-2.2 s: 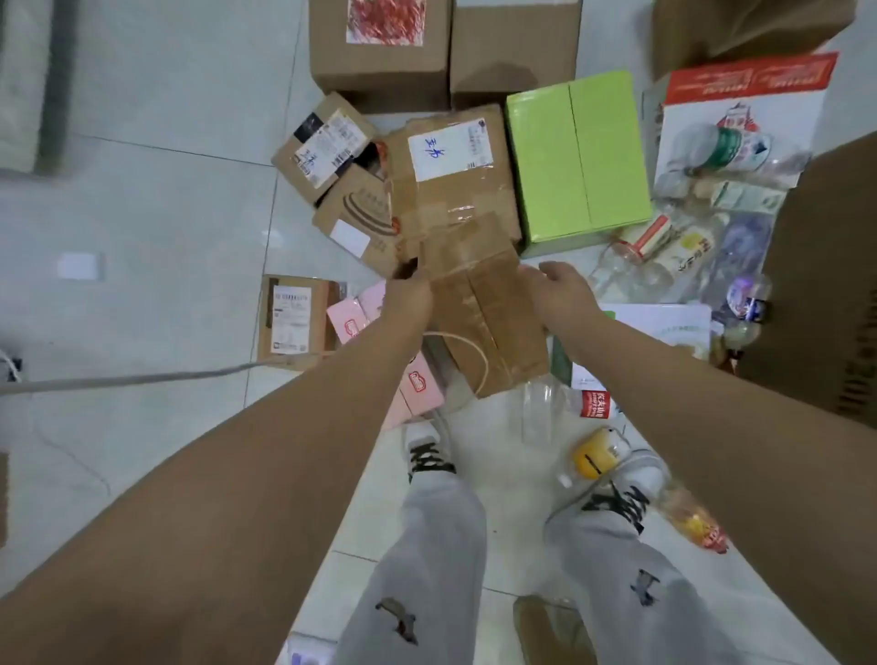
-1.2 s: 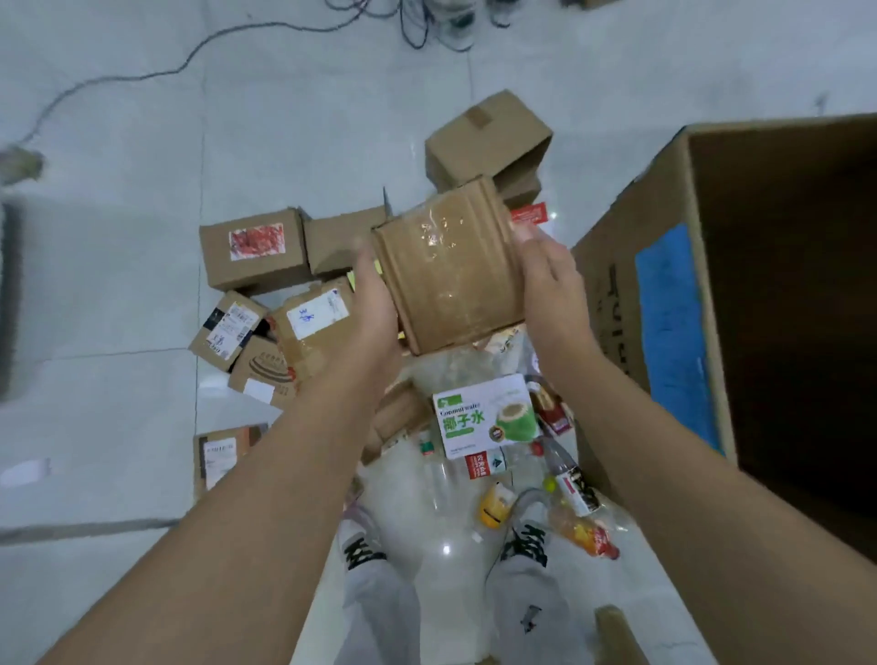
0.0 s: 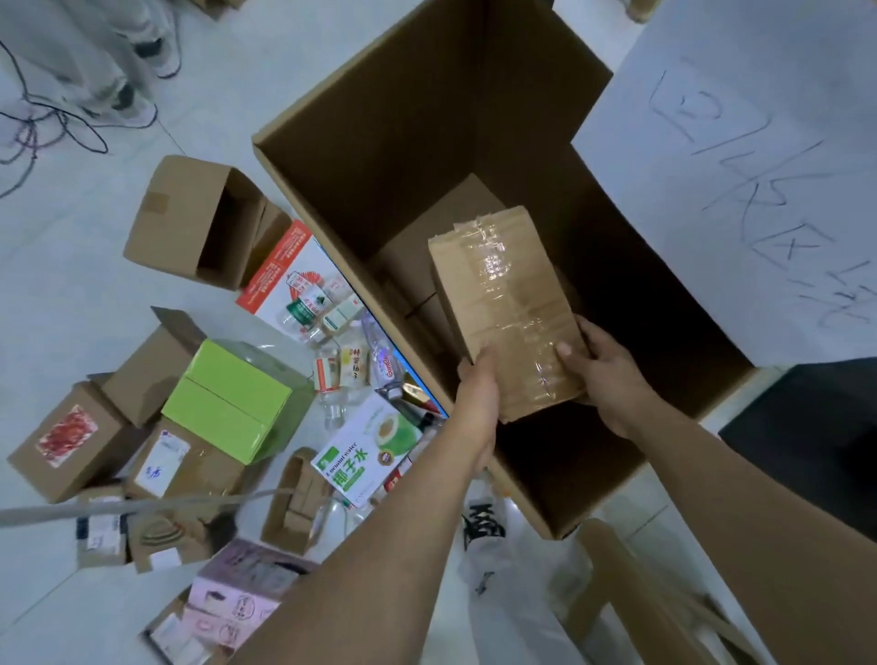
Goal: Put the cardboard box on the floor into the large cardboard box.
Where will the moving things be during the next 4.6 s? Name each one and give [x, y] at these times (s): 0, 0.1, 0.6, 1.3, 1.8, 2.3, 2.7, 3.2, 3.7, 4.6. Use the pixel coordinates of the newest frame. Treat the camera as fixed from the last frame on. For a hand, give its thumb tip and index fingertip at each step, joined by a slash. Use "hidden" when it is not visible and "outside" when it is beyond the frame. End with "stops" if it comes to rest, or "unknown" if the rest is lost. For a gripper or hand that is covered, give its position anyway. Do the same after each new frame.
plain taped brown box: [504, 310] [507, 318] [478, 366] stops
coconut water box: [366, 448] [366, 448] [366, 448] [366, 448] [366, 448] [366, 446] [352, 460] [187, 366] [399, 193] [587, 301]
left hand: [498, 334]/[482, 349] [509, 333]/[500, 355] [525, 327]/[532, 341] [309, 458]/[328, 437] [332, 523]/[339, 521] [339, 488]/[350, 483] [304, 512]/[315, 503] [24, 465]/[63, 445] [253, 238]/[248, 228] [566, 280]/[530, 267]
right hand: [556, 344]/[559, 314] [557, 351]/[560, 321] [547, 371]/[539, 333] [352, 428]/[345, 409] [368, 452]/[373, 440] [376, 421]/[387, 415] [360, 440]/[368, 437] [190, 384]/[240, 338] [463, 249]/[510, 212] [613, 325]/[641, 320]

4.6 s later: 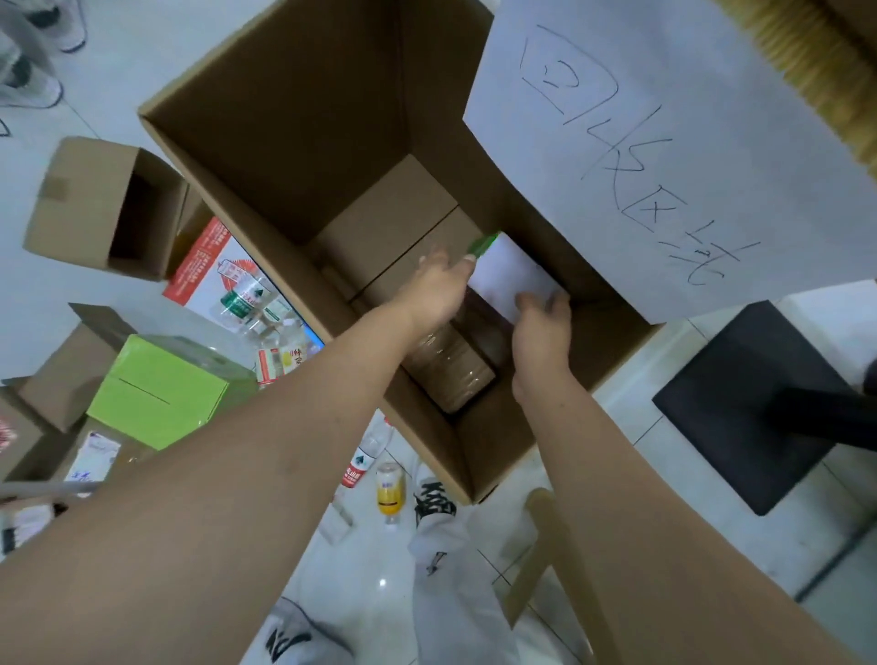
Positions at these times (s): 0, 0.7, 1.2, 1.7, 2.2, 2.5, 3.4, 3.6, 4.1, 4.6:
coconut water box: [513, 278] [490, 285] stops
pink biscuit box: [197, 605] [197, 605] [197, 605] [197, 605] [199, 597] [178, 616] outside [101, 122] [446, 135] [337, 211]
left hand: [471, 255]/[442, 244] [227, 278]/[253, 254] [92, 609]/[111, 601] outside [181, 652]/[191, 645] outside outside outside [333, 180]/[328, 108] [241, 173]/[230, 144]
right hand: [519, 298]/[550, 293] [269, 284]/[272, 255] [123, 551]/[112, 568] [181, 625]/[192, 621] [186, 631]/[194, 624] [128, 635]/[121, 636] outside outside [391, 251]/[405, 207] [308, 245]/[330, 215]

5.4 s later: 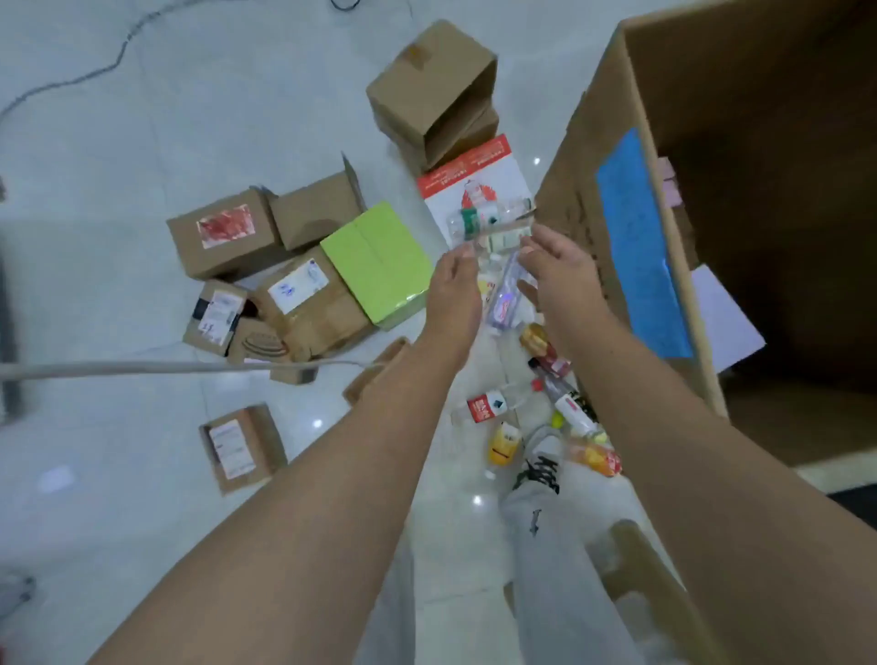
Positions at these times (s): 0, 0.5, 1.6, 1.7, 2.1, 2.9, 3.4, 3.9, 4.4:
small labeled box with orange tape: [241, 447] [241, 447] [234, 456] [242, 458] [292, 406] outside outside [751, 334] [822, 307]
left hand: [476, 256]/[484, 259] [276, 449]/[289, 441] [228, 472]/[243, 481] [227, 476]/[242, 483] [280, 407]/[301, 415] outside [823, 245]/[856, 235] [777, 241]/[788, 230] [706, 262]/[722, 241]
right hand: [525, 257]/[528, 232] [309, 430]/[318, 415] [257, 457]/[258, 456] [262, 453]/[262, 455] [337, 395]/[330, 387] outside [860, 221]/outside [747, 293]/[756, 300] [795, 230]/[775, 230]

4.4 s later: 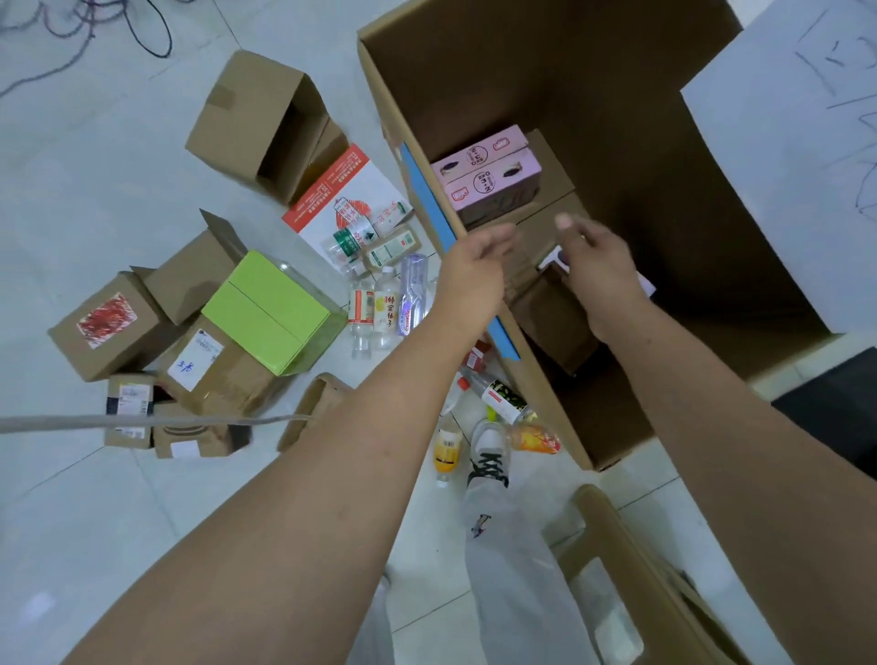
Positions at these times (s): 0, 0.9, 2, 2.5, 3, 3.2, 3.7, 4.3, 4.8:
small open cardboard box: [314, 409] [314, 409] [292, 437] [112, 328] outside [670, 80] [588, 132] stops
left hand: [491, 271]/[506, 242] [218, 520]/[225, 477] [324, 458]/[332, 449] [173, 348]/[199, 329] [602, 7]/outside [679, 160]/[685, 128] [492, 159]/[481, 150] [233, 251]/[250, 241] [209, 375]/[221, 368]
right hand: [560, 219]/[556, 215] [204, 453]/[226, 433] [321, 444]/[333, 429] [216, 410]/[282, 335] [557, 151]/[658, 73] [654, 185]/[705, 187] [543, 218]/[539, 249] [326, 181]/[327, 165] [255, 319]/[262, 316]

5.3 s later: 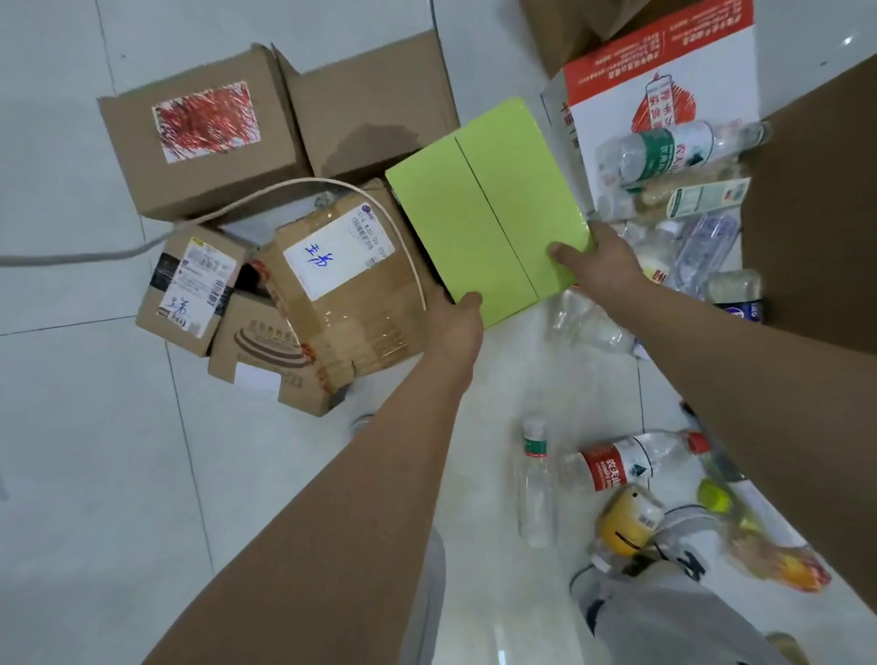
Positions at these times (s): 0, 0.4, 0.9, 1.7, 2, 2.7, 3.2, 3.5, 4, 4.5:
lime green box: [491, 210] [513, 226] outside hidden hidden outside stops
left hand: [473, 298]/[463, 288] [497, 308]/[480, 294] unknown
right hand: [548, 237]/[569, 235] [611, 240]/[615, 218] unknown

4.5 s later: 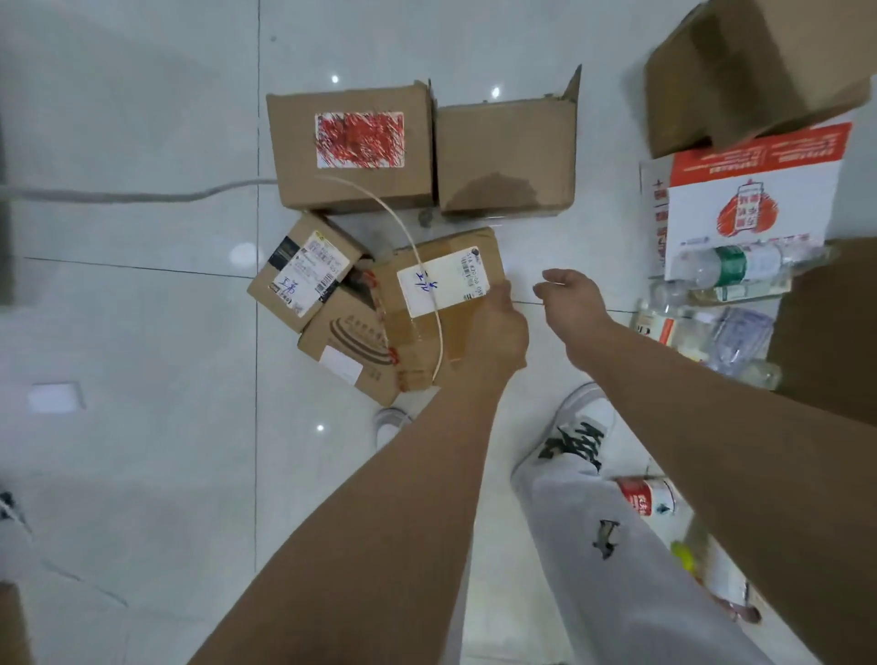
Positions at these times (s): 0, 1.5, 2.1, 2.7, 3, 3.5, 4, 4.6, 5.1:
taped box with handwritten white label: [441, 302] [550, 316] hidden hidden outside outside hidden hidden hidden
left hand: [507, 310]/[512, 288] [533, 344]/[519, 328] unknown
right hand: [540, 286]/[541, 272] [578, 331]/[620, 302] unknown

